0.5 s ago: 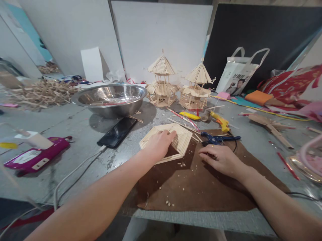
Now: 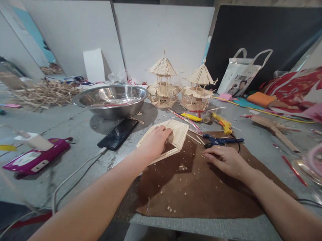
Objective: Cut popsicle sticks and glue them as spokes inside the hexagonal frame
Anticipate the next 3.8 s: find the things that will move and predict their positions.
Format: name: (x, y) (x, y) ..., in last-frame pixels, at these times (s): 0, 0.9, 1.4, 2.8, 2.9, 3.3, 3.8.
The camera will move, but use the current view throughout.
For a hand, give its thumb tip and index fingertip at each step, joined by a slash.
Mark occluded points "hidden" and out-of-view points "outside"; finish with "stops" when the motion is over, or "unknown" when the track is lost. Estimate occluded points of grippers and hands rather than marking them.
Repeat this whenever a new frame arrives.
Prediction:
hexagonal wooden stick frame: (164, 141) (164, 138) (166, 139) (185, 171) (183, 170) (179, 165) (174, 162)
left hand: (164, 139)/(172, 134) (162, 137)/(171, 129) (163, 137)/(171, 129) (190, 172)/(197, 168) (189, 171)/(196, 167) (177, 165)/(188, 159) (175, 159)/(184, 156)
right hand: (208, 156)/(204, 156) outside/(157, 225) (167, 169)/(159, 156) (203, 142)/(205, 148) (203, 144)/(204, 147) (202, 133)/(202, 133) (195, 138)/(196, 137)

